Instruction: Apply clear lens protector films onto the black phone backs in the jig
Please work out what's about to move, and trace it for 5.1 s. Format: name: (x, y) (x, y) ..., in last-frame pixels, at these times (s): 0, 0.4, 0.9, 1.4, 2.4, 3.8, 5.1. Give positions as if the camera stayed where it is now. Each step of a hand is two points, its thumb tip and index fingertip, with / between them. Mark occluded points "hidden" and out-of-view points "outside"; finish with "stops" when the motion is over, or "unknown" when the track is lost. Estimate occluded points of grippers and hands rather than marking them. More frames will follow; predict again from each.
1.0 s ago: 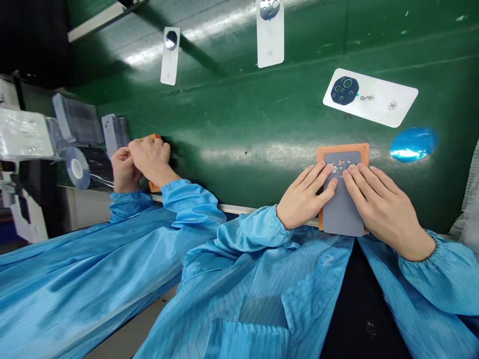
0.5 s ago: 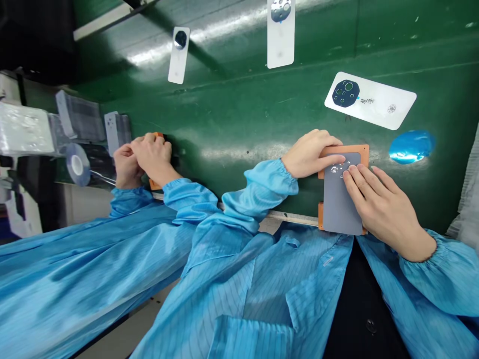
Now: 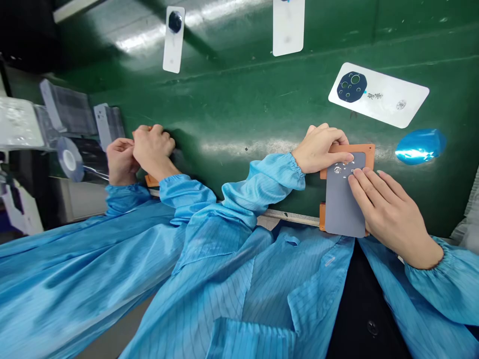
white phone back cover with grey inner side: (345, 194) (345, 193) (344, 192) (454, 163) outside outside outside
white phone back cover with grey inner side: (288, 24) (288, 24) (288, 24) (288, 24) (288, 24) hidden outside
left hand: (352, 158)/(344, 152) (343, 175)/(348, 146) (352, 184)/(348, 145) (369, 174)/(369, 146) (405, 112)/(389, 89) unknown
right hand: (363, 200)/(348, 176) (361, 206)/(349, 181) (358, 216)/(346, 190) (464, 182)/outside unknown

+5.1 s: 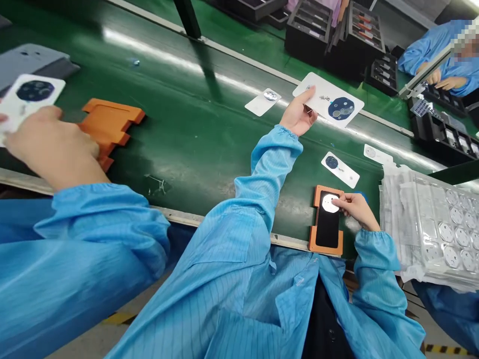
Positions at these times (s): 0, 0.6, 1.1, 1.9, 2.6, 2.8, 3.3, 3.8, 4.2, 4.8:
white phone back cover with grey inner side: (329, 100) (342, 128) (343, 148) (354, 160) (336, 185) (339, 191) (338, 193) (352, 199) (319, 182) (338, 216)
left hand: (313, 86)/(319, 88) (345, 128)/(340, 128) (342, 170)/(339, 171) (368, 177)/(353, 172) (338, 186)/(333, 185) (338, 193)/(336, 192) (337, 197)/(338, 196) (353, 208)/(353, 192) (317, 178)/(315, 179) (326, 219)/(337, 215)
right hand: (331, 200)/(341, 208) (362, 158)/(352, 167) (345, 170)/(336, 186) (372, 180)/(351, 191) (348, 193)/(346, 192) (349, 193)/(347, 193) (353, 196)/(350, 196) (357, 195)/(352, 195) (354, 200)/(354, 202) (351, 223)/(339, 212)

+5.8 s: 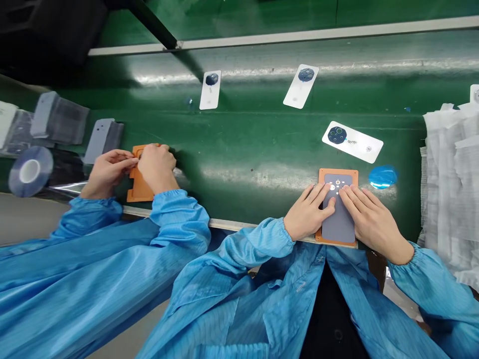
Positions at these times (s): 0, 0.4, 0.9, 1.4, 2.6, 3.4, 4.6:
white phone back cover with grey inner side: (338, 207) (338, 208) (403, 224) (404, 200) (458, 87) stops
white phone back cover with grey inner side: (301, 86) (301, 86) (301, 86) (301, 86) (352, 58) (270, 170) (321, 196)
round clear lens protector: hidden hidden hidden hidden outside (340, 186) (335, 195)
left hand: (324, 211)/(334, 201) (321, 218)/(332, 202) (359, 211)/(357, 206) (365, 190)/(353, 188) (333, 49)/(326, 54) (280, 171)/(272, 157) (330, 189)/(337, 178)
right hand: (353, 212)/(338, 191) (356, 217)/(341, 196) (392, 211)/(397, 209) (364, 191)/(373, 180) outside (346, 199)/(332, 189) (342, 186)/(341, 184)

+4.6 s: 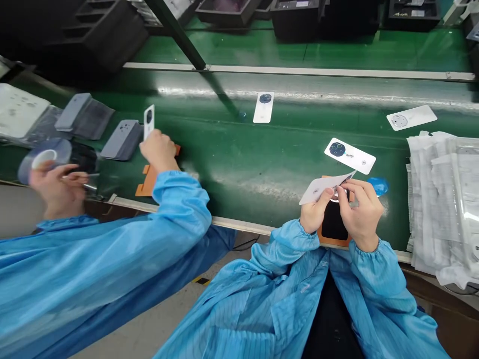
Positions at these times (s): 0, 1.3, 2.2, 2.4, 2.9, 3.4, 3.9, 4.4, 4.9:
white phone back cover with grey inner side: (327, 187) (339, 204) (337, 211) (337, 211) (337, 210) (400, 202) (387, 212) (410, 205) (393, 207)
left hand: (332, 188)/(337, 183) (331, 209)/(344, 199) (324, 206)/(337, 196) (323, 211)/(336, 199) (324, 219)/(335, 204) (349, 205)/(346, 194) (385, 222)/(384, 221) (368, 209)/(358, 209) (349, 210)/(342, 204)
right hand: (341, 188)/(340, 187) (384, 199)/(384, 196) (346, 209)/(338, 192) (347, 215)/(338, 195) (350, 221)/(338, 198) (384, 207)/(378, 196) (385, 213)/(383, 206) (371, 211)/(379, 206) (357, 212)/(360, 206)

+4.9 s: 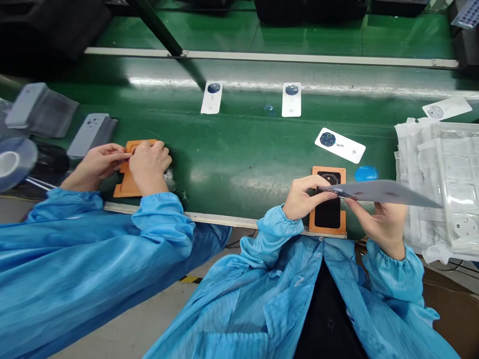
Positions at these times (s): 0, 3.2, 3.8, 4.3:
white phone back cover with grey inner side: (382, 192) (426, 103) stops
white phone back cover with grey inner side: (291, 100) hidden (271, 166) (294, 170)
round clear lens protector: hidden (438, 205) (331, 182) (329, 184)
right hand: (347, 199)/(350, 194) (444, 217)/(426, 212) (330, 176)/(331, 176) (328, 175)/(332, 174)

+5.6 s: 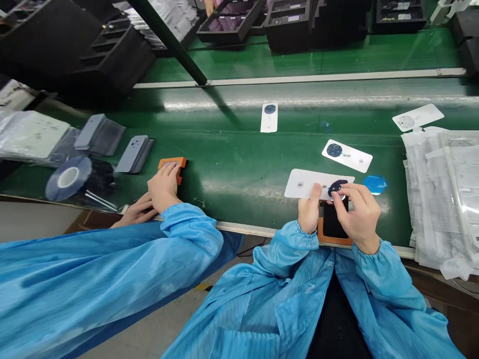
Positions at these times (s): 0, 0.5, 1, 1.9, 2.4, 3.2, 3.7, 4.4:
white phone back cover with grey inner side: (319, 185) (326, 193) (326, 194) (315, 173) (342, 207) (338, 208) (338, 209) (380, 208)
left hand: (320, 184)/(324, 186) (328, 194)/(335, 186) (330, 195)/(339, 188) (315, 174)/(319, 173) (330, 207)/(341, 199) (325, 208)/(334, 198) (322, 219)/(333, 203) (366, 212)/(363, 210)
right hand: (336, 194)/(334, 195) (343, 190)/(338, 191) (342, 190)/(339, 191) (381, 187)/(382, 191) (357, 212)/(343, 200) (346, 210)/(338, 193) (350, 221)/(338, 200) (382, 210)/(363, 202)

